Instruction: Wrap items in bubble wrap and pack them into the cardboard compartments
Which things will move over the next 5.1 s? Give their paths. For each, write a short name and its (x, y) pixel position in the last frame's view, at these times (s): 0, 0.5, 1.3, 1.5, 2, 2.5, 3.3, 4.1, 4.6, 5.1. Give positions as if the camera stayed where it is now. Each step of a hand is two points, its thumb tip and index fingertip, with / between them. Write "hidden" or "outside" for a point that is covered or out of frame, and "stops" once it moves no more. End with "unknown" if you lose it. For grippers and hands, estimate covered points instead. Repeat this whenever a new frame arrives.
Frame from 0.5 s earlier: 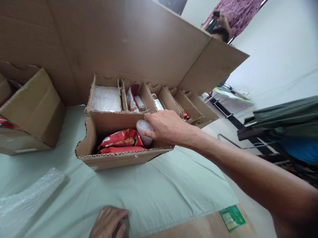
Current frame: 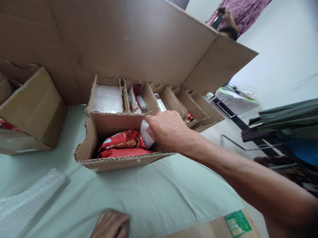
small folded bubble wrap: (147, 134) (149, 141) (175, 174) (164, 180) (143, 194) (118, 214) (68, 169) hidden hidden hidden
cardboard bin with red packets: (124, 143) (124, 143) (148, 179) (121, 190) (92, 227) (84, 212) (61, 158) (59, 115) stops
cardboard bin with red and white packets: (30, 112) (30, 112) (30, 112) (30, 112) (30, 112) (30, 112) (30, 112) (30, 112) (21, 113) (22, 138)
right hand: (149, 127)/(149, 128) (155, 128)/(159, 129) (186, 197)/(181, 194) (175, 204)/(167, 192) (169, 227)/(163, 211) outside/(133, 232) (80, 185)/(90, 164) (91, 155)/(89, 147) outside (5, 173)/outside

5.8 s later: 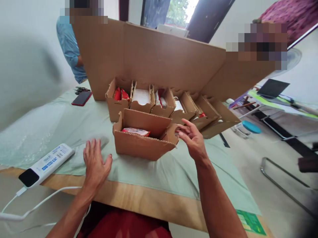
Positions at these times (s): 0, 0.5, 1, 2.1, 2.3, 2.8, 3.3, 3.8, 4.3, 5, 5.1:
cardboard bin with red and white packets: (144, 136) (146, 134) (158, 125) (155, 125) stops
clear bubble wrap sheet: (87, 149) (87, 149) (87, 149) (138, 167) (143, 168) (136, 166) (139, 175) (133, 193) (140, 168) (145, 170) (146, 170)
left hand: (109, 154)/(100, 140) (131, 150)/(121, 136) (139, 145)/(132, 128) (127, 164)/(123, 161) (131, 166)/(127, 162) (124, 161)/(119, 151) (126, 164)/(124, 166) (114, 186)/(117, 181) (123, 165)/(125, 161) (143, 167)/(140, 153) (146, 165)/(143, 151)
right hand: (178, 135)/(178, 123) (161, 149)/(160, 141) (169, 144)/(168, 142) (157, 183)/(154, 185) (167, 185)/(166, 183) (163, 162)/(160, 164) (173, 184)/(169, 187) (167, 181)/(167, 172) (164, 156)/(162, 152) (161, 161)/(164, 149) (158, 161)/(159, 149)

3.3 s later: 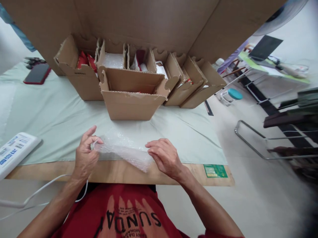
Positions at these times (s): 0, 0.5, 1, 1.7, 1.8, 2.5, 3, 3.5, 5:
clear bubble wrap sheet: (123, 151) (121, 166) (126, 144) (133, 145) (133, 145) (130, 145) (132, 144) (135, 142) (127, 145)
left hand: (102, 143)/(101, 145) (93, 165)/(99, 159) (103, 144)/(107, 140) (126, 143)/(122, 130) (129, 141)/(126, 127) (121, 148)/(121, 137) (116, 164)/(118, 142) (117, 140)/(116, 136) (120, 156)/(118, 145)
right hand: (151, 154)/(146, 158) (150, 152)/(150, 144) (148, 129)/(146, 126) (146, 134)/(148, 123) (142, 135)/(143, 123) (153, 154)/(148, 144) (155, 151)/(148, 152) (156, 146)/(156, 137) (140, 168)/(136, 155)

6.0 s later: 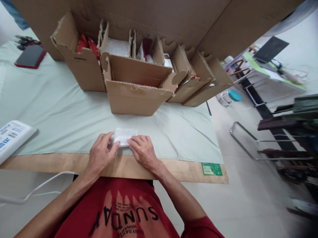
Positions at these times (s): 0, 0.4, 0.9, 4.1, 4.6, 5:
cardboard bin with red and white packets: (138, 88) (138, 88) (138, 88) (46, 89) (55, 60) (56, 54)
clear bubble wrap sheet: (125, 138) (125, 144) (166, 121) (63, 94) (60, 51) (61, 43)
left hand: (117, 142)/(114, 135) (124, 144)/(124, 138) (134, 112)/(137, 85) unknown
right hand: (131, 146)/(127, 142) (132, 150)/(130, 142) (169, 117)/(166, 117) (79, 116)/(74, 95) (77, 101)/(77, 82) (82, 107)/(75, 100)

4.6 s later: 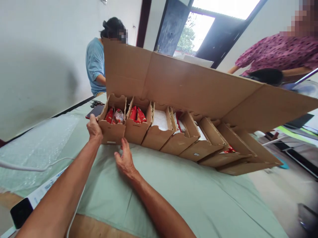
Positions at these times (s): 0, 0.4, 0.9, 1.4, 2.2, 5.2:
smartphone in red case: (94, 112) (96, 112) (98, 111) (94, 130) (99, 153) (100, 126)
right hand: (114, 153)/(120, 137) (116, 158)/(112, 150) (116, 159)/(112, 154) (116, 156)/(113, 151) (105, 162)/(106, 147) (125, 167)/(121, 170)

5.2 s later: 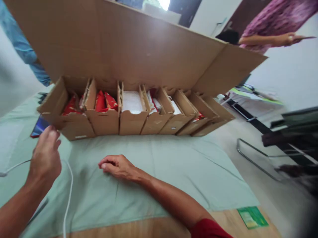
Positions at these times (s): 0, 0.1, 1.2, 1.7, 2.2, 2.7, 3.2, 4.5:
crumpled bubble wrap piece: hidden hidden hidden hidden (210, 171) (179, 187) (184, 192) (175, 197)
crumpled bubble wrap piece: hidden hidden hidden hidden hidden (195, 109) (193, 172) (170, 175)
left hand: (58, 129)/(59, 124) (89, 149)/(81, 137) unknown
right hand: (102, 165)/(99, 168) (132, 165)/(128, 168) (218, 124)/(219, 123) (208, 124)/(208, 121) (242, 154)/(229, 147) (197, 122)/(192, 119) (219, 156)/(213, 155) (171, 177)/(165, 178)

